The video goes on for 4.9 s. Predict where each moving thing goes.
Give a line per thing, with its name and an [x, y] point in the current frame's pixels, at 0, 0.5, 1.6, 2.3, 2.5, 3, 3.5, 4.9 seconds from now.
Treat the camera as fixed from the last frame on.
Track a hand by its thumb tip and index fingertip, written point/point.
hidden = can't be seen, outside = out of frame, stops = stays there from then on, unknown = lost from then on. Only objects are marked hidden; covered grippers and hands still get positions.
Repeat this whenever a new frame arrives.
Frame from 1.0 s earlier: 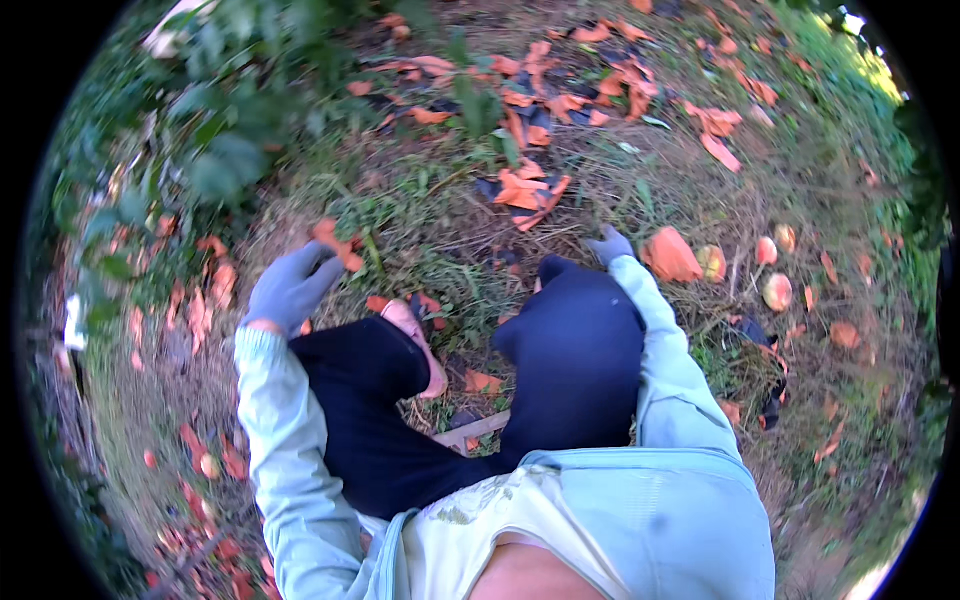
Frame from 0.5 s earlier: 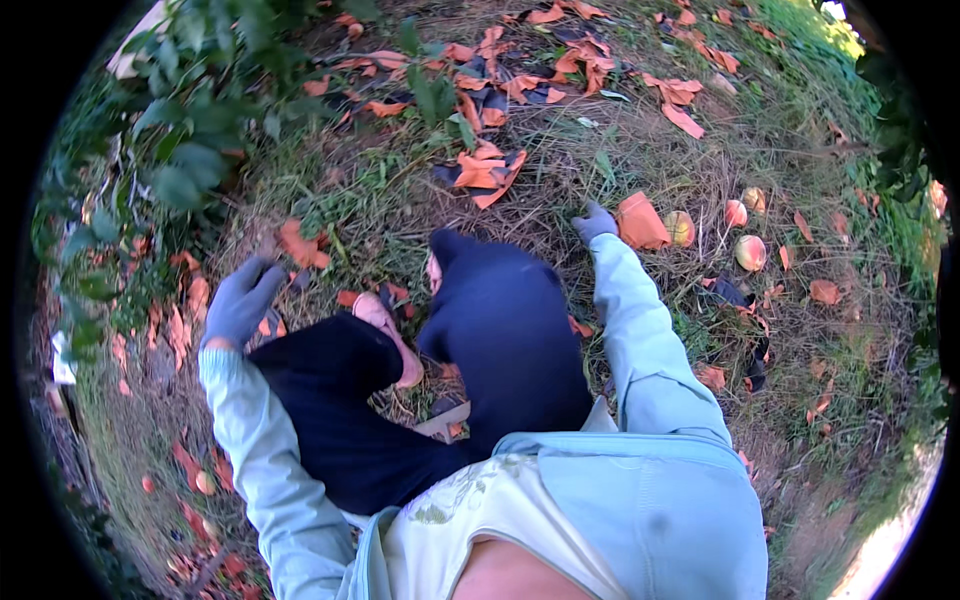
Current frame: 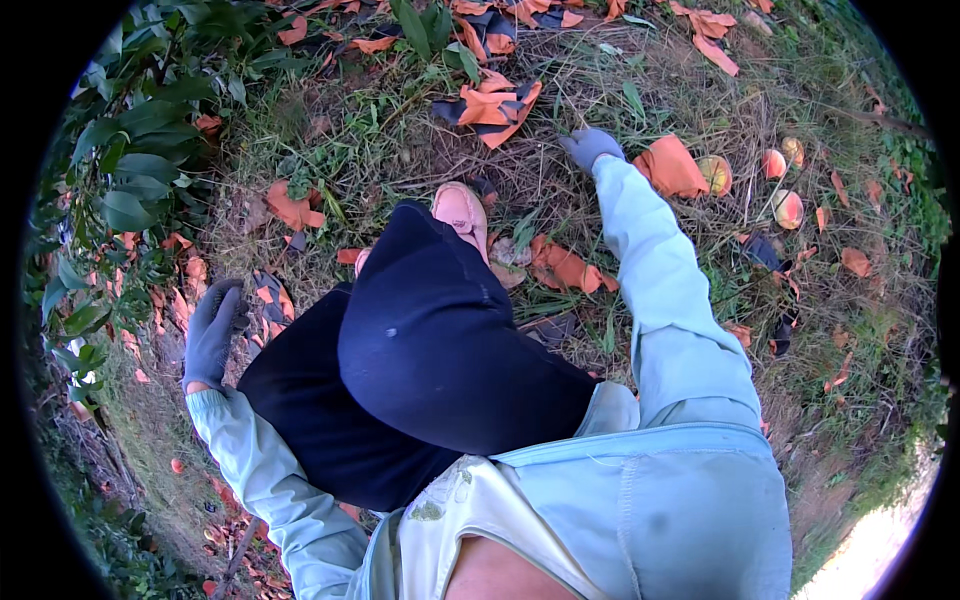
left hand: [233, 292]/[240, 285] [233, 291]/[240, 286] [244, 283]/[250, 278] [249, 279]/[254, 273] [251, 276]/[256, 271] [255, 278]/[259, 272] [261, 273]/[262, 272] [227, 352]/[228, 350]
right hand: [562, 137]/[575, 141] [607, 193]/[613, 205] [630, 221]/[631, 216] [624, 221]/[629, 220] [611, 261]/[615, 259] [611, 180]/[621, 172] [598, 202]/[604, 207] [589, 228]/[590, 210]

